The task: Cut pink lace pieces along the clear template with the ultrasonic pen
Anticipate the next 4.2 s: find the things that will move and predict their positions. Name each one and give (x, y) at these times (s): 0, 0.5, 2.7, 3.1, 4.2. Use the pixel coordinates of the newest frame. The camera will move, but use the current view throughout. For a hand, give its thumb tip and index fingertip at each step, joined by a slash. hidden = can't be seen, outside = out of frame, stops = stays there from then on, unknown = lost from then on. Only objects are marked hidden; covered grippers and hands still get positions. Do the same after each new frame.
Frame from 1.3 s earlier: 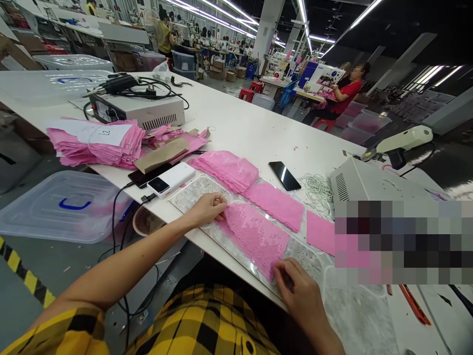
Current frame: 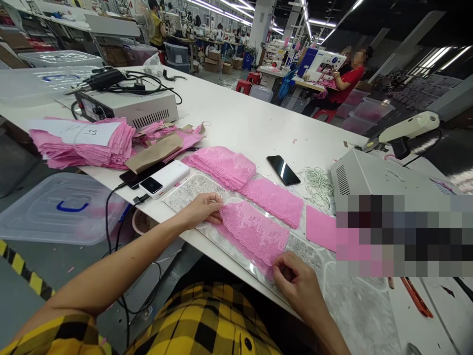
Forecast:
layered pink lace panel: (253, 234) (252, 236) (263, 214) (222, 163) (221, 162)
left hand: (230, 207)/(221, 207) (221, 212)/(217, 212) (223, 175)/(223, 178) (202, 142)/(202, 146) (262, 207)/(259, 195)
right hand: (276, 266)/(276, 274) (276, 272)/(277, 284) unknown

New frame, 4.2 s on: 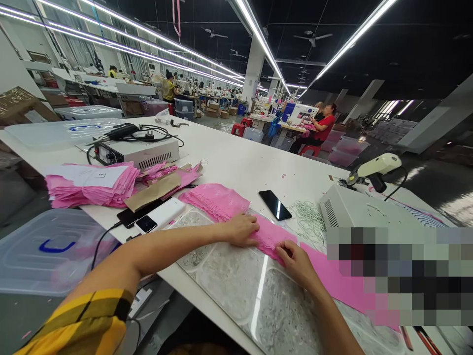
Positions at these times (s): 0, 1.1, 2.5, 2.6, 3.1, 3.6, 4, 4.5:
sheer pink lace piece: (271, 237) (268, 236) (224, 269) (233, 271) (240, 278) stops
small pink lace scrap: hidden hidden hidden hidden (260, 232) (303, 232) (313, 229) (306, 235)
left hand: (257, 245)/(254, 232) (257, 221)/(260, 224) (202, 252)/(205, 255) (207, 257)/(215, 255) (247, 254)/(253, 244) (247, 252)/(252, 245) (240, 249)/(246, 242) (216, 248)/(224, 242)
right hand: (277, 246)/(277, 253) (276, 240)/(276, 246) (260, 291)/(254, 294) (265, 264)/(264, 266) (266, 238)/(266, 244) (313, 216)/(311, 218) (327, 210)/(326, 214) (267, 223)/(265, 224)

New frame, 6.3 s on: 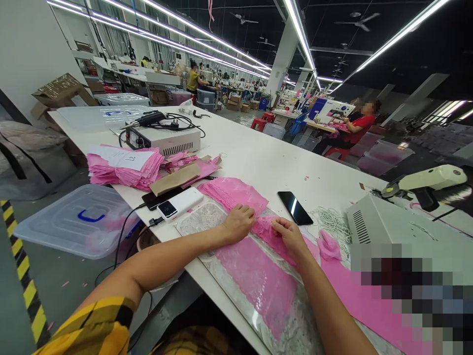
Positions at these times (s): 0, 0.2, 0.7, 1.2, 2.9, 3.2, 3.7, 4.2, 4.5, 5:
sheer pink lace piece: (269, 233) (272, 233) (301, 244) (380, 308) outside outside stops
plain pink fabric piece: hidden hidden hidden hidden (392, 312) (392, 312) (394, 307) (392, 303) stops
left hand: (251, 223)/(249, 226) (257, 230)/(255, 233) (306, 261)/(286, 246) (320, 290)/(319, 284) (323, 303)/(327, 305) (332, 289)/(331, 286) (331, 283)/(327, 287) (333, 285)/(327, 285) (334, 285)/(331, 285) (349, 287)/(345, 292)
right hand: (269, 220)/(275, 229) (272, 216)/(275, 226) (307, 215)/(308, 218) (470, 349)/(459, 345) outside outside (398, 333)/(385, 328) (350, 299)/(341, 295) (353, 297)/(346, 299) (377, 314)/(366, 303)

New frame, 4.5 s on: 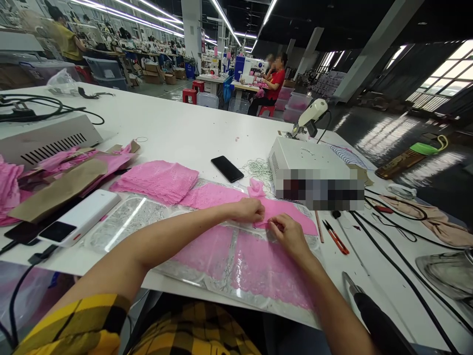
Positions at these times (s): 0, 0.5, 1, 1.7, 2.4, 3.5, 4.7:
plain pink fabric piece: (285, 212) (283, 213) (280, 258) (280, 268) (281, 269) (264, 261) (202, 249)
plain pink fabric piece: hidden hidden (278, 258) (278, 269) (278, 270) hidden (280, 267)
left hand: (260, 220)/(259, 221) (264, 217)/(264, 222) (249, 268)/(246, 273) (248, 282)/(239, 287) (240, 278)/(238, 287) (239, 275)/(244, 283) (172, 227)/(190, 219)
right hand: (270, 221)/(268, 225) (286, 225)/(280, 221) (316, 280)/(307, 271) (320, 297)/(311, 283) (320, 305)/(315, 284) (293, 259)/(288, 251) (225, 241)/(226, 240)

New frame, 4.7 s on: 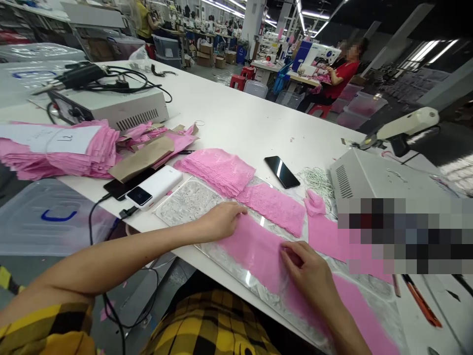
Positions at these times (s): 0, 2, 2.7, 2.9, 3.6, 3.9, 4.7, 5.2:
plain pink fabric piece: (253, 248) (245, 220) stops
left hand: (229, 217)/(245, 213) (365, 343)/(387, 350) (357, 344)/(368, 348) (359, 345)/(368, 350) (362, 348)/(371, 354) (360, 347)/(366, 350) (364, 348)/outside (357, 343)/outside
right hand: (282, 250)/(279, 247) outside outside/(398, 351) outside outside/(409, 351) outside outside unknown

